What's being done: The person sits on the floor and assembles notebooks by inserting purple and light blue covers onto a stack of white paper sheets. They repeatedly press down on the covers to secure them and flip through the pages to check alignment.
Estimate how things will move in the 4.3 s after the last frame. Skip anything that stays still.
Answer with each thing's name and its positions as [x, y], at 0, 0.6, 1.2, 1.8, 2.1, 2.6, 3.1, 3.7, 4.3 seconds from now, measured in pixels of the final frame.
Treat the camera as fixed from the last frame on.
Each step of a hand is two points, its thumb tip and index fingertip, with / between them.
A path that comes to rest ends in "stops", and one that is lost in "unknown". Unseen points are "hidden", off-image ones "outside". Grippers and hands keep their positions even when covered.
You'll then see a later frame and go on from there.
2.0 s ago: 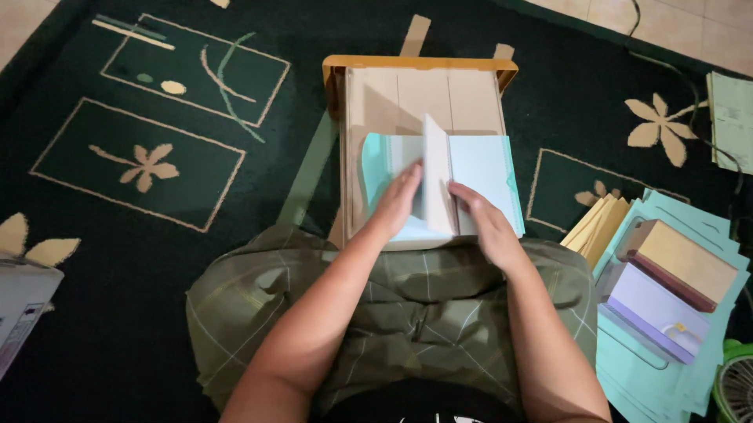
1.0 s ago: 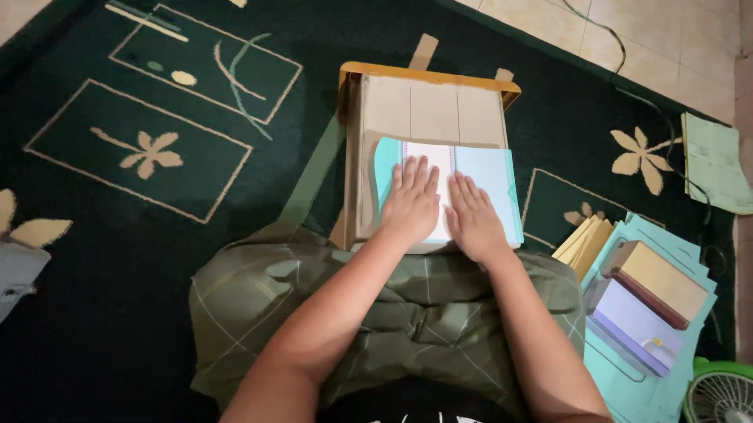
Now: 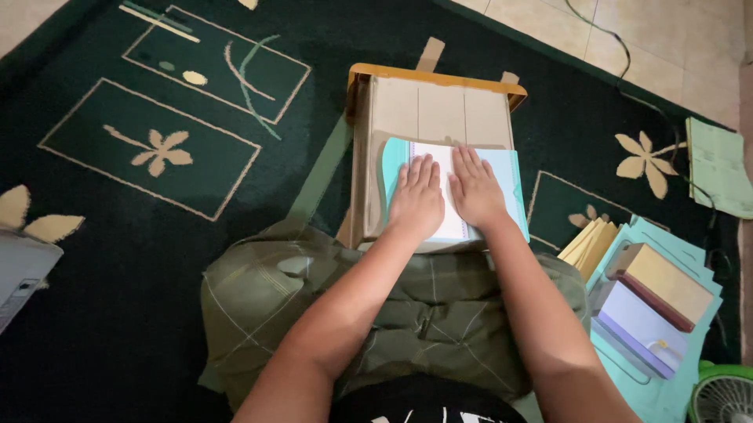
turquoise and white invitation card: [426, 190] [428, 189] [429, 190] [452, 194] [438, 161] [430, 194] stops
left hand: [439, 191]/[435, 165] [441, 194]/[435, 164] [438, 194]/[435, 162] [455, 190]/[450, 186] [404, 162]/[397, 157] [436, 201]/[435, 175] [447, 208]/[440, 177] [440, 203]/[435, 174] [436, 203]/[434, 174]
right hand: [451, 178]/[454, 152] [449, 161]/[457, 138] [459, 207]/[476, 193] [487, 201]/[491, 189] [476, 195]/[487, 177] [458, 208]/[467, 191] [452, 203]/[444, 175] [444, 208]/[443, 179] [440, 199]/[440, 171]

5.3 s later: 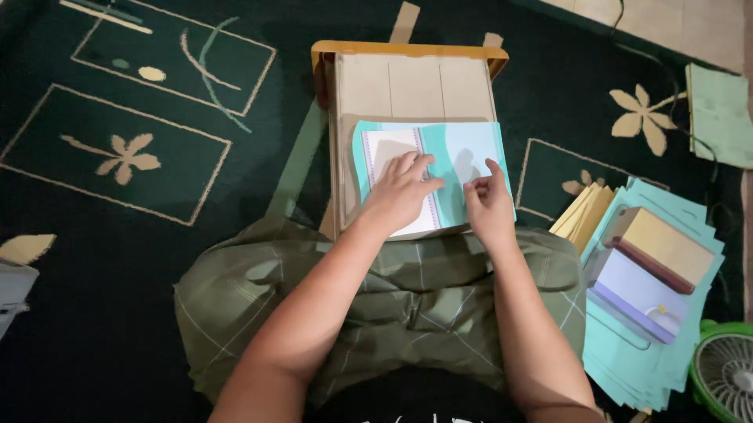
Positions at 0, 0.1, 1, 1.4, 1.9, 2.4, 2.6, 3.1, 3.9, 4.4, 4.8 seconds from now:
turquoise and white invitation card: [409, 180] [408, 179] [399, 183] [399, 182] [398, 182] [401, 181] [400, 183] [406, 182] [423, 69] [416, 75] [420, 78]
left hand: [423, 186]/[438, 187] [423, 184]/[436, 188] [416, 179]/[412, 153] [413, 174]/[404, 145] [410, 174]/[393, 141] [408, 171]/[394, 144] [410, 173]/[396, 141] [420, 232]/[408, 185] [387, 87]/[365, 65] [378, 90]/[368, 80] [404, 105]/[391, 107]
right hand: [470, 186]/[489, 162] [471, 184]/[487, 163] [435, 208]/[431, 189] [431, 196]/[420, 172] [420, 198]/[422, 165] [409, 166]/[412, 136] [420, 194]/[421, 161] [420, 166]/[421, 138] [462, 82]/[479, 61] [449, 94]/[465, 74] [527, 75]/[525, 67]

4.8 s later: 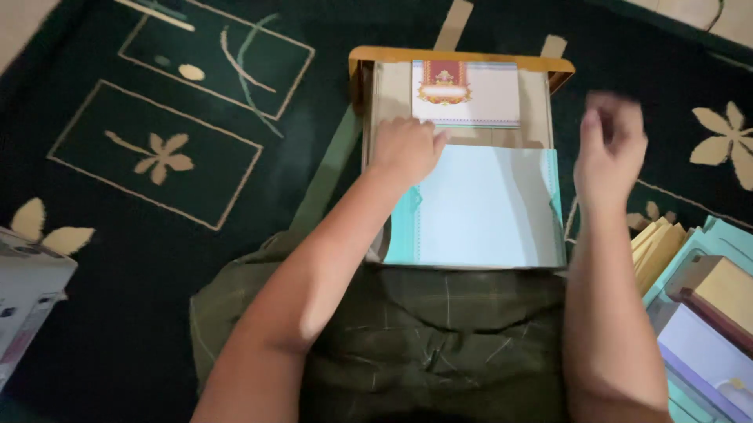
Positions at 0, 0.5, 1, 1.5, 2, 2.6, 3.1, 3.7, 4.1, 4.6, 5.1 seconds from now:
turquoise and white invitation card: [474, 206] [482, 238] [492, 258] [492, 236] [501, 260] [437, 253] [428, 253] [427, 249] stops
left hand: [442, 135]/[427, 134] [447, 177]/[425, 166] [502, 275]/[507, 241] [500, 258]/[494, 226] [482, 243]/[495, 234] [466, 241]/[460, 207] [458, 238]/[448, 201] [458, 236]/[450, 201] [453, 233]/[446, 199] [444, 229]/[436, 194] [434, 229]/[425, 191]
right hand: [593, 113]/[591, 103] [534, 242]/[553, 232] [533, 253]/[561, 238] [534, 254]/[562, 232] [540, 313]/[516, 255] [489, 273]/[470, 251] [482, 266]/[476, 230] [474, 249]/[471, 212] [466, 205]/[464, 172] [464, 229]/[465, 191] [466, 250]/[473, 211]

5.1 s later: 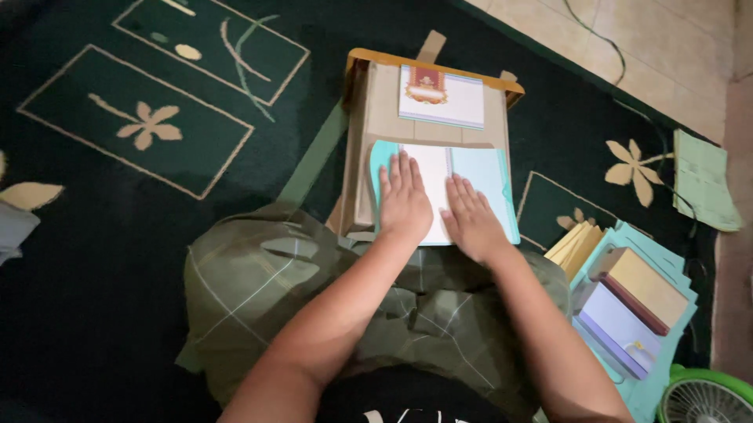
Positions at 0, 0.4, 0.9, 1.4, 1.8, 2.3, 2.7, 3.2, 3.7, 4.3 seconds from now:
turquoise and white invitation card: [418, 194] [418, 195] [418, 194] [418, 194] [421, 196] [496, 161] [434, 195] [425, 195] stops
left hand: [419, 191]/[413, 160] [414, 191]/[410, 161] [416, 192]/[412, 161] [418, 193]/[414, 162] [413, 195]/[416, 156] [438, 179]/[433, 165] [426, 201]/[421, 156] [447, 212]/[442, 180] [435, 205]/[427, 172] [436, 206]/[425, 171]
right hand: [442, 213]/[448, 183] [440, 159]/[454, 135] [435, 173]/[443, 145] [442, 219]/[468, 197] [453, 216]/[473, 199] [541, 213]/[572, 196] [460, 221]/[470, 206] [454, 233]/[447, 211] [440, 197]/[440, 167] [431, 169]/[436, 142]

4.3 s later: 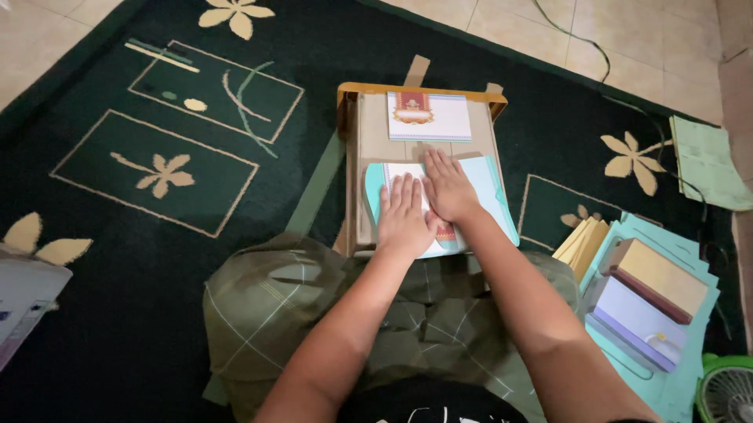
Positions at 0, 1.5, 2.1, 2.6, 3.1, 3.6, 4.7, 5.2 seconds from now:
left hand: [432, 215]/[418, 183] [416, 206]/[413, 180] [444, 226]/[458, 221] [429, 209]/[439, 211] [431, 213]/[433, 186] [423, 209]/[410, 181] [406, 202]/[391, 174] [431, 218]/[414, 184]
right hand: [423, 181]/[426, 155] [428, 239]/[447, 198] [478, 221]/[485, 202] [493, 205]/[474, 206] [453, 227]/[450, 218] [422, 182]/[417, 156] [427, 202]/[429, 174] [425, 166]/[432, 142]

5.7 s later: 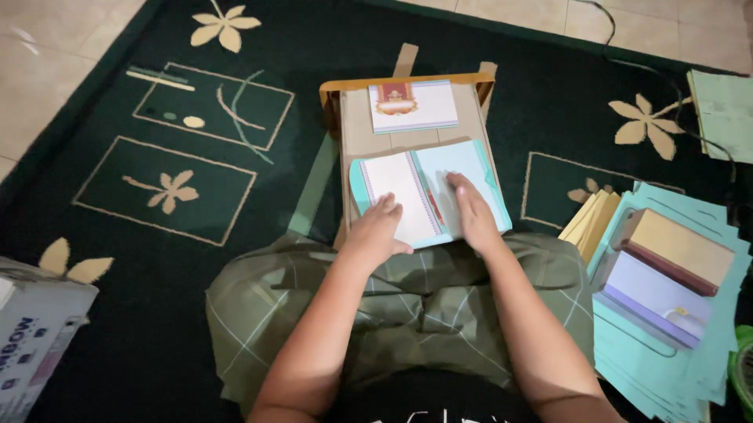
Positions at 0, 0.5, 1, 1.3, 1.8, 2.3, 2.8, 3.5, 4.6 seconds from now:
turquoise and white invitation card: [398, 199] [435, 173] [418, 90] [414, 100] [412, 103] [415, 102] stops
turquoise and white invitation card: [448, 176] [448, 176] [448, 176] [448, 176] [448, 176] [448, 176] [448, 176] [435, 188] [441, 175]
left hand: [409, 255]/[399, 207] [385, 193]/[393, 198] [389, 117]/[385, 96] [394, 135]/[383, 122] [395, 136]/[384, 115] [393, 135]/[387, 120] [391, 131]/[384, 121] [446, 194]/[444, 173] [441, 189]/[442, 189]
right hand: [462, 188]/[448, 178] [464, 187]/[495, 155] [458, 107]/[465, 94] [458, 126]/[454, 110] [447, 120]/[451, 112] [446, 129]/[452, 105] [449, 120]/[456, 99] [460, 205]/[460, 192] [481, 197]/[462, 183]

